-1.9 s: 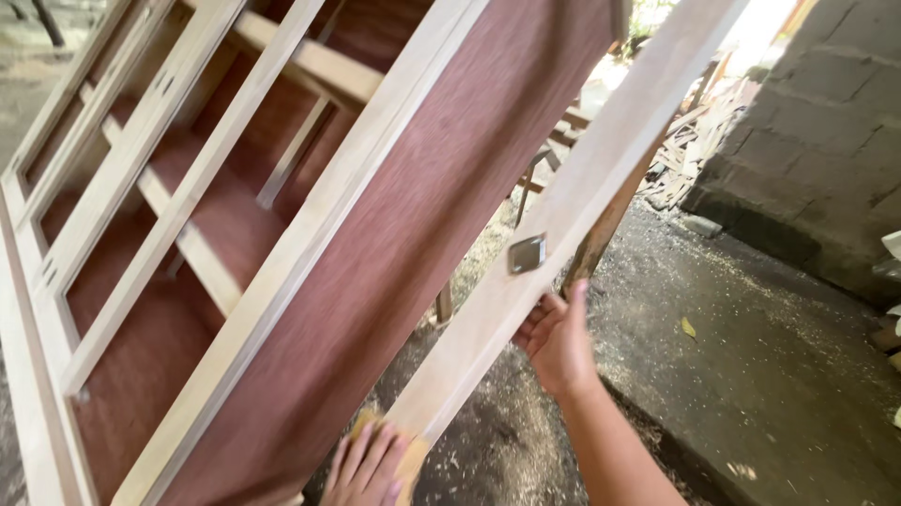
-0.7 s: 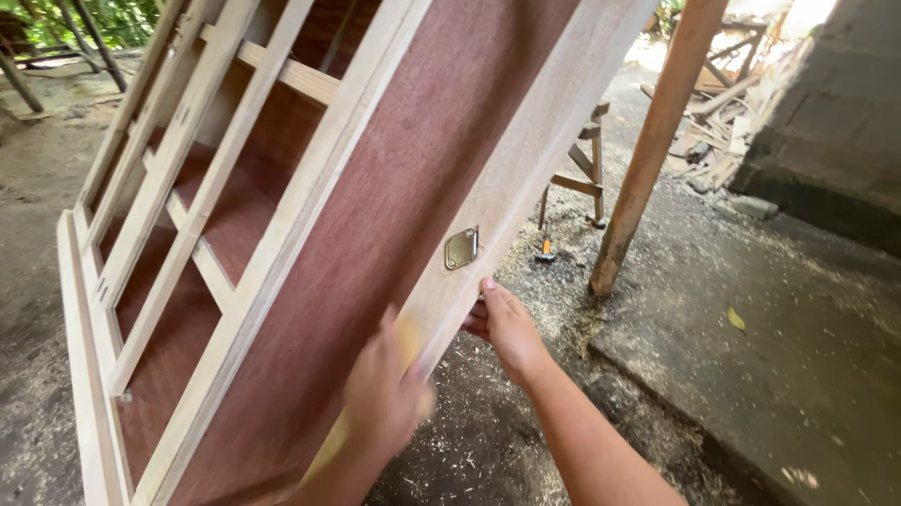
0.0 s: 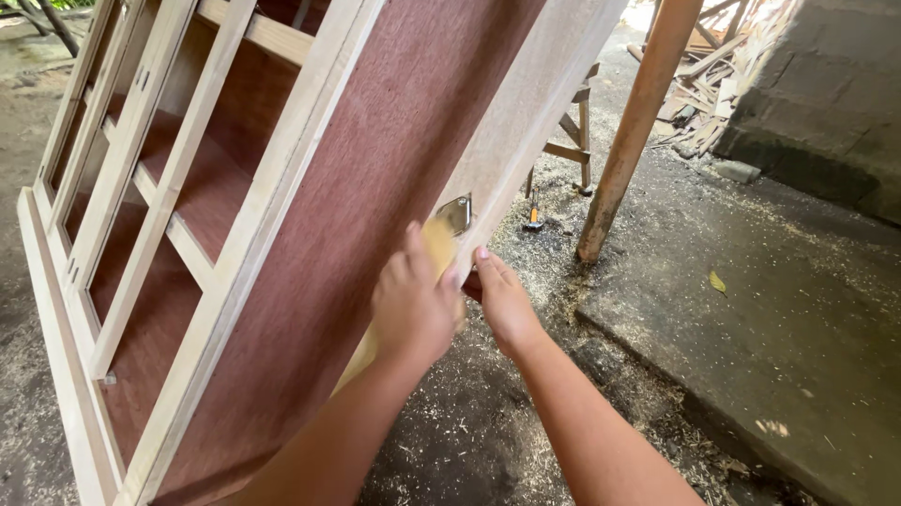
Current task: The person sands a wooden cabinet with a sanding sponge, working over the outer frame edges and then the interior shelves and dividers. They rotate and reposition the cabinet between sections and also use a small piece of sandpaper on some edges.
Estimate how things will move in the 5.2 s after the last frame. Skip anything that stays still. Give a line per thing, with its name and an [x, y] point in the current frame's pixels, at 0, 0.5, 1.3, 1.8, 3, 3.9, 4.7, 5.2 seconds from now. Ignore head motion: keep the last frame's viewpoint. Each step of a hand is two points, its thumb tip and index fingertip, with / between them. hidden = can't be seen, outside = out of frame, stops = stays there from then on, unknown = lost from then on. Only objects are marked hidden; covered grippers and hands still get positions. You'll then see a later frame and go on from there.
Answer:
folded tan and black sandpaper: [439, 253] [414, 296] [419, 308] [444, 269] [367, 397] [456, 343] [483, 303] [525, 231]
left hand: [441, 289]/[404, 241] [429, 342]/[388, 275] [397, 282]/[396, 296] [419, 249]/[419, 262] [337, 350]/[330, 359] [398, 317]/[388, 297] [400, 318]/[394, 307] [399, 318]/[393, 304]
right hand: [484, 252]/[458, 257] [485, 248]/[460, 258] [479, 254]/[454, 256] [480, 254]/[458, 271] [422, 353]/[436, 368] [468, 312]/[481, 297] [466, 289]/[473, 302] [508, 226]/[536, 223]

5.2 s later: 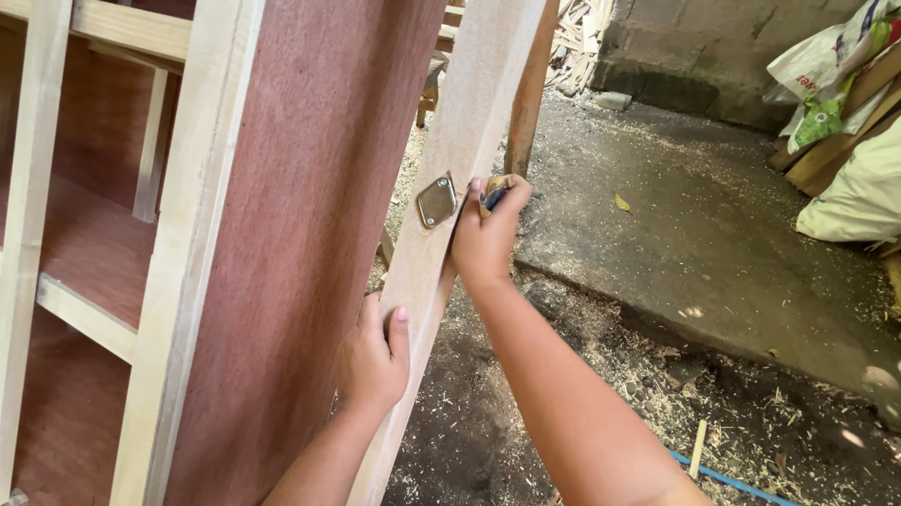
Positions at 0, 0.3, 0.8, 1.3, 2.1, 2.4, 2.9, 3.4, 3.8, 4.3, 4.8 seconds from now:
folded tan and black sandpaper: [493, 197] [464, 282] [462, 292] [480, 209] [507, 147] [450, 298] [469, 256] [523, 87] [488, 152] [505, 93] outside
left hand: [401, 310]/[387, 300] [400, 311]/[385, 298] [399, 313]/[384, 302] [398, 312]/[385, 302] [395, 312]/[380, 300] [396, 312]/[379, 300] [395, 297]/[374, 270] [437, 154]/[407, 118] [445, 100]/[432, 112] [441, 84]/[436, 97] [451, 42]/[442, 74]
right hand: [476, 196]/[500, 187] [448, 272]/[476, 257] [472, 269]/[481, 260] [463, 221]/[486, 204] [485, 154]/[508, 145] [439, 291]/[467, 267] [445, 266]/[496, 264] [500, 84]/[560, 68] [467, 176]/[456, 189] [495, 112]/[465, 131] outside

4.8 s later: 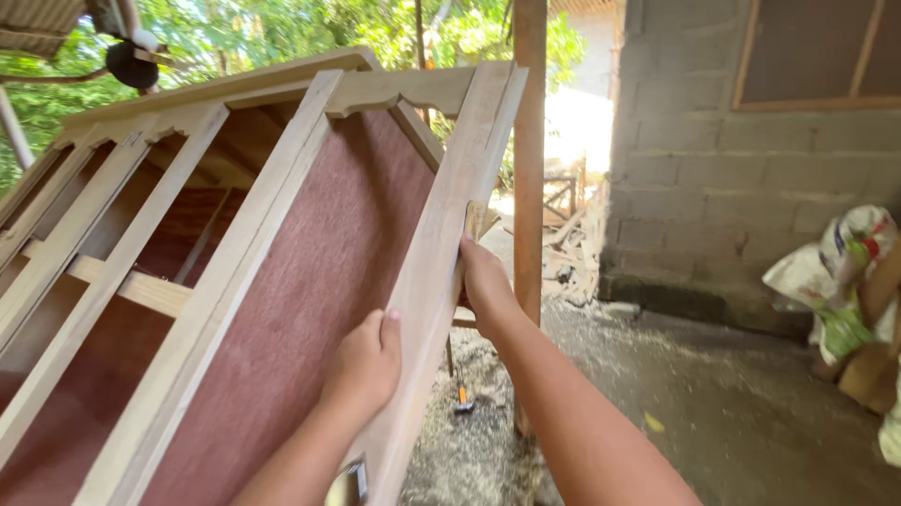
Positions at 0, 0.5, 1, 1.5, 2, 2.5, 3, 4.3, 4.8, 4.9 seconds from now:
folded tan and black sandpaper: [479, 222] [512, 97] [478, 198] [465, 239] [507, 70] [442, 254] [499, 98] [385, 373] [484, 134] [483, 138]
wooden cabinet door frame with metal lock: [387, 429] [424, 321] [419, 353] [418, 365] [416, 335] [407, 352] [412, 328] [398, 353] [416, 335] [422, 338]
left hand: [391, 313]/[390, 334] [443, 183]/[428, 206] [446, 185]/[431, 208] [443, 189]/[432, 207] [429, 195]/[418, 210] [390, 195]/[387, 198] [400, 196]/[397, 201] [386, 389]/[340, 346] [492, 148]/[474, 104] [484, 157]/[470, 115]
right hand: [467, 236]/[446, 256] [494, 96]/[472, 111] [475, 211]/[461, 209] [463, 255]/[442, 256] [501, 75]/[475, 80] [438, 259]/[413, 285] [500, 93]/[475, 116] [469, 226]/[427, 214] [472, 241]/[431, 229] [482, 240]/[431, 226]

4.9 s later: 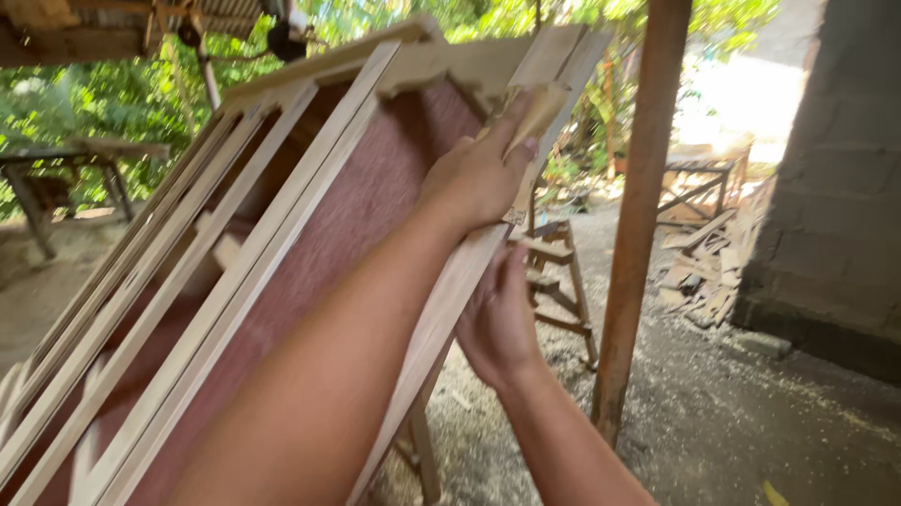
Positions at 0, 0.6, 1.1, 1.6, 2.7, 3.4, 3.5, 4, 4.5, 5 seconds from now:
folded tan and black sandpaper: [535, 118] [453, 269] [336, 422] [389, 364] [532, 76] [487, 160] [548, 61] [370, 357] [546, 53] [336, 391]
wooden cabinet door frame with metal lock: [427, 351] [363, 435] [353, 463] [343, 478] [463, 281] [436, 313] [452, 284] [414, 301] [461, 287] [401, 338]
left hand: [532, 144]/[524, 89] [450, 269]/[445, 215] [314, 452]/[324, 385] [384, 442]/[377, 356] [531, 125]/[563, 45] [517, 219]/[519, 150] [575, 101]/[596, 38] [422, 400]/[416, 339] [569, 98]/[579, 52] [405, 444]/[409, 379]
right hand: [516, 248]/[462, 222] [492, 267]/[451, 241] [435, 329]/[397, 308] [470, 328]/[418, 294] [555, 160]/[494, 133] [557, 157]/[489, 137] [554, 156]/[488, 132] [545, 150]/[492, 137] [566, 161]/[489, 135] [585, 182]/[492, 150]

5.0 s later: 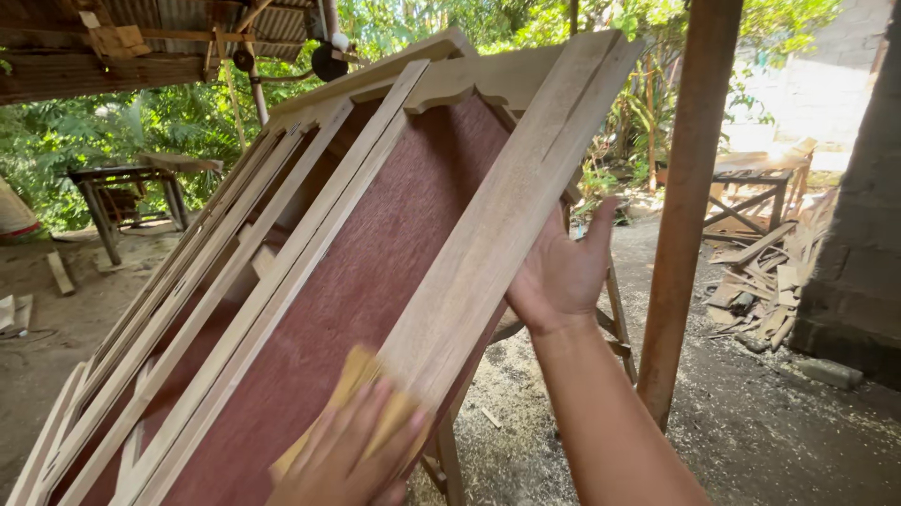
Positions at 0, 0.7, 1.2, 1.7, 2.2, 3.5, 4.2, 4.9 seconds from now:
folded tan and black sandpaper: [355, 410] [538, 130] [481, 264] [582, 85] [626, 41] [585, 83] [512, 229] [578, 106]
wooden cabinet door frame with metal lock: [422, 358] [444, 359] [441, 345] [449, 341] [487, 309] [441, 344] [441, 361] [435, 374]
left hand: [423, 470]/[428, 402] [564, 173]/[613, 113] [479, 306]/[477, 243] [593, 123]/[592, 51] [624, 56]/[619, 19] [582, 120]/[585, 53] [488, 283]/[490, 214] [574, 149]/[581, 77]
right hand: [621, 199]/[522, 165] [575, 218]/[512, 186] [552, 226]/[500, 206] [546, 227]/[487, 202] [545, 232]/[488, 205] [541, 226]/[484, 205] [548, 231]/[488, 207] [548, 235]/[496, 212]

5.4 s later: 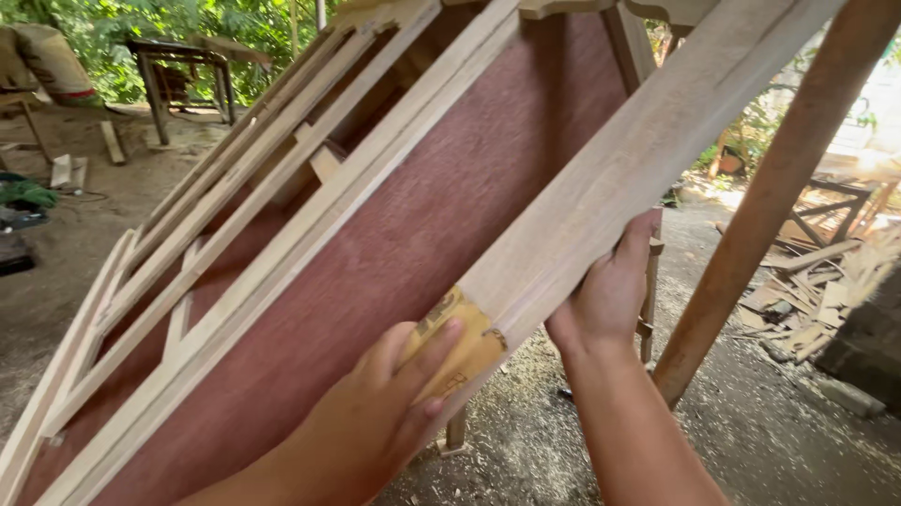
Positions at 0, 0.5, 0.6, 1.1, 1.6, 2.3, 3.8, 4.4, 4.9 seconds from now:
folded tan and black sandpaper: [453, 344] [516, 267] [471, 311] [505, 275] [303, 451] [430, 309] outside outside outside
wooden cabinet door frame with metal lock: [486, 309] [442, 381] [436, 400] [442, 391] [436, 377] [447, 367] [581, 210] [593, 207] [585, 218]
left hand: [445, 393]/[457, 314] [498, 271]/[506, 254] [450, 316]/[453, 336] [515, 340]/[501, 241] [296, 474]/[321, 458] [407, 352]/[403, 390] outside outside outside
right hand: [654, 214]/[597, 172] [647, 228]/[624, 190] [647, 231]/[626, 193] [654, 229]/[634, 192] [598, 264]/[607, 244] [582, 282]/[586, 255] outside outside outside

